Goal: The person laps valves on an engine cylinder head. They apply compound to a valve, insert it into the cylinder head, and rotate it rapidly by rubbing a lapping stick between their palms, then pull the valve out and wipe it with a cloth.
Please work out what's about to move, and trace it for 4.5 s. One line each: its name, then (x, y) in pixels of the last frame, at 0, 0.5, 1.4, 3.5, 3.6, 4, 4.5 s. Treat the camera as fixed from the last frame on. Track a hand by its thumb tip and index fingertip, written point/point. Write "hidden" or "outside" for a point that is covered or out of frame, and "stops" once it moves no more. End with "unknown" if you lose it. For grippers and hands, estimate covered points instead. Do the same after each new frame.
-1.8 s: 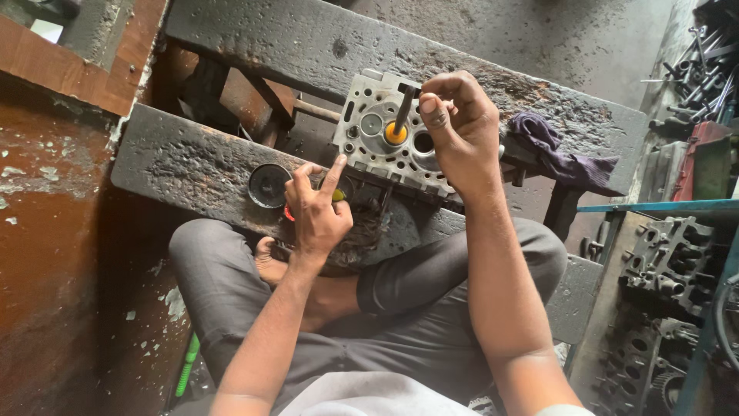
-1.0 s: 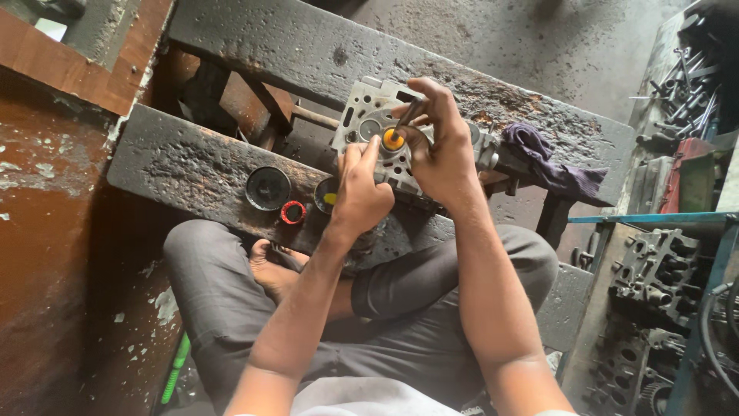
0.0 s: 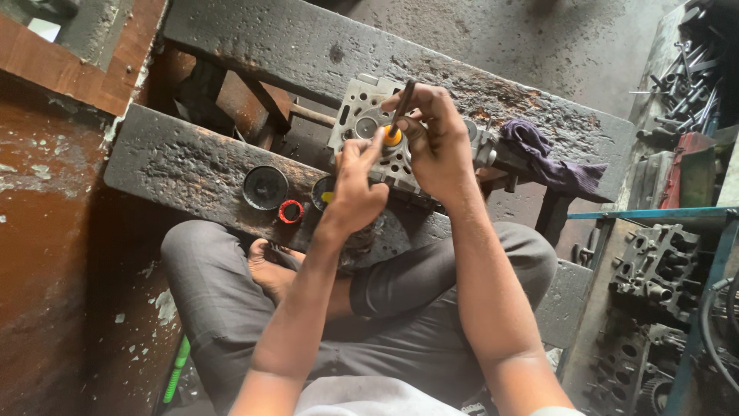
dark lapping stick with yellow suction cup: (401, 111) (402, 119) (393, 123) (402, 131) (364, 137) (398, 127) (374, 129)
left hand: (375, 187)/(381, 129) (356, 203)/(365, 173) (376, 189)/(360, 163) (403, 171)/(396, 83) (339, 57)/(401, 23) (387, 179)/(393, 90) (375, 78)/(412, 39)
right hand: (401, 120)/(403, 97) (383, 120)/(414, 82) (489, 22)/(417, 48) (449, 63)/(471, 39) (408, 110)/(425, 79) (447, 76)/(460, 50) (399, 113)/(415, 88)

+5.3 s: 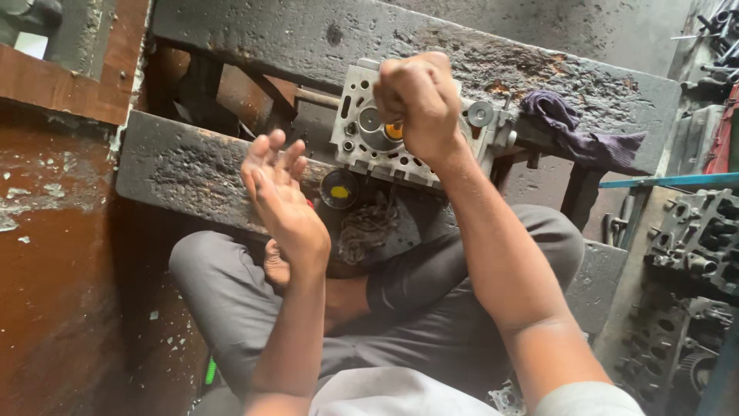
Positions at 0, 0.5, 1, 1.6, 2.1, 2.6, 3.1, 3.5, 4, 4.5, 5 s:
dark lapping stick with yellow suction cup: (394, 122) (371, 125) (385, 104) (380, 120) (377, 120) (404, 114) (374, 128) (381, 127) (376, 131) (392, 112) (377, 128)
left hand: (261, 171)/(268, 138) (350, 51)/outside (346, 226)/(339, 187) (331, 246)/(324, 230) (366, 260)/(347, 224) (364, 257)/(349, 223) (362, 254)/(348, 222) (362, 250)/(348, 221) (358, 250)/(349, 220) stops
right hand: (393, 85)/(403, 120) (417, 57)/(406, 22) (403, 83)/(389, 56) (383, 107)/(372, 109) (370, 107)/(358, 106) (370, 118)/(400, 107) (380, 124)/(374, 120) (382, 131)/(370, 124) (371, 125)/(373, 100) (395, 115)/(383, 102) (374, 131)/(375, 108)

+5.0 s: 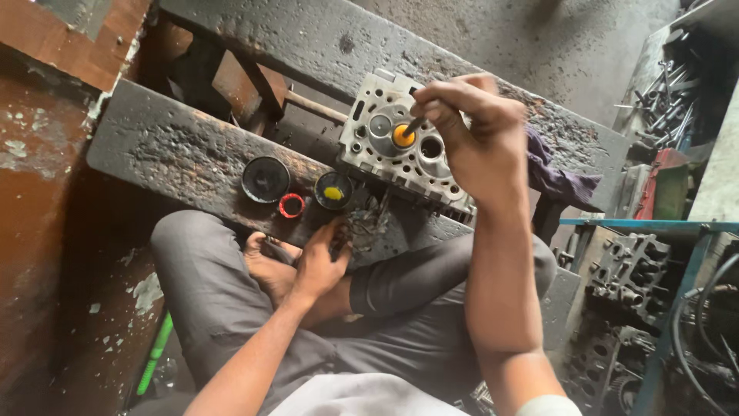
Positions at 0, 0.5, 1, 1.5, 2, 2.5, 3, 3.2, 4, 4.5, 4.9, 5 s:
dark lapping stick with yellow suction cup: (416, 122) (422, 123) (414, 122) (420, 124) (432, 127) (420, 120) (419, 121) (419, 120) (418, 120) (416, 117) (420, 111) (420, 111)
left hand: (349, 246)/(341, 218) (346, 243)/(341, 217) (347, 243)/(340, 217) (344, 241)/(339, 214) (345, 241)/(331, 205) (355, 230)/(337, 195) (354, 228)/(342, 195) (353, 227)/(342, 195) (360, 197)/(365, 151) (370, 172)/(378, 128) (373, 172)/(383, 129) (373, 173)/(384, 130)
right hand: (422, 120)/(425, 101) (425, 118)/(432, 107) (415, 111)/(417, 94) (424, 121)/(434, 114) (441, 110)/(432, 98) (411, 128)/(437, 91) (436, 112)/(452, 86) (429, 118)/(444, 92) (403, 123)/(428, 86) (406, 126)/(423, 92) (416, 116)/(427, 92) (415, 116)/(426, 92)

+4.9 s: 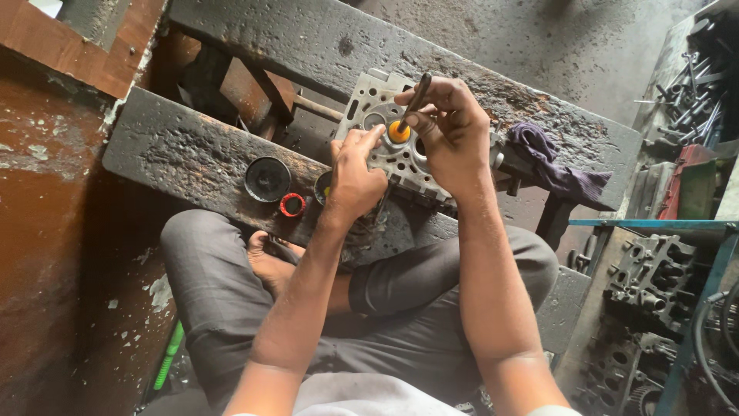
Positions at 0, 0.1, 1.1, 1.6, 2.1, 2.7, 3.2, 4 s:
right hand: (407, 113)/(417, 88) (407, 112)/(417, 88) (391, 120)/(410, 97) (403, 122)/(411, 90) (413, 120)/(405, 92) (409, 120)/(403, 95) (403, 122)/(411, 93) (387, 121)/(410, 110)

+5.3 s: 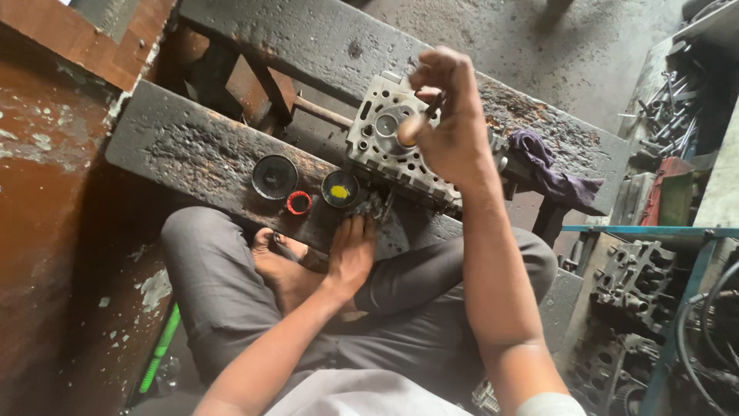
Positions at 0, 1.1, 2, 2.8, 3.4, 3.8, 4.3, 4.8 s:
dark lapping stick with yellow suction cup: (428, 112) hidden (423, 140) (416, 128) (438, 118) (442, 121) (427, 124) (439, 126)
left hand: (373, 234)/(368, 211) (426, 98)/(445, 23) (419, 168)/(425, 80) (445, 141)/(423, 63) (436, 164)/(431, 100) (455, 189)/(441, 112) (423, 217)/(408, 147) (393, 252)/(378, 224)
right hand: (416, 101)/(431, 115) (457, 92)/(443, 68) (470, 81)/(469, 64) (459, 95)/(458, 70) (486, 63)/(509, 44) (503, 48)/(521, 35) (490, 55)/(503, 36) (433, 113)/(428, 104)

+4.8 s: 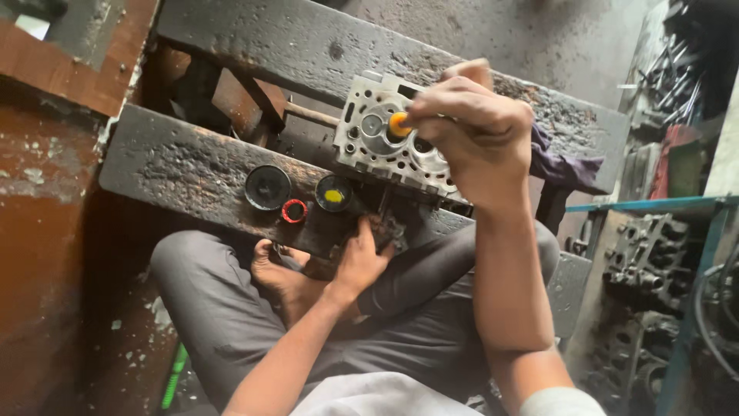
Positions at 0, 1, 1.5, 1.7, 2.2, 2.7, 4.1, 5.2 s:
dark lapping stick with yellow suction cup: (411, 120) (400, 123) (407, 127) (404, 125) (404, 121) (394, 126) (398, 127) (403, 113)
left hand: (389, 246)/(372, 220) (393, 239)/(373, 214) (390, 239)/(371, 212) (391, 237)/(372, 211) (393, 238)/(375, 214) (384, 244)/(381, 237) (383, 245)/(378, 231) (381, 240)/(371, 228)
right hand: (404, 107)/(397, 99) (397, 116)/(406, 87) (401, 121)/(395, 109) (404, 115)/(398, 105) (408, 110)/(401, 98) (404, 114)/(393, 96) (405, 92)/(395, 92) (385, 113)/(424, 101)

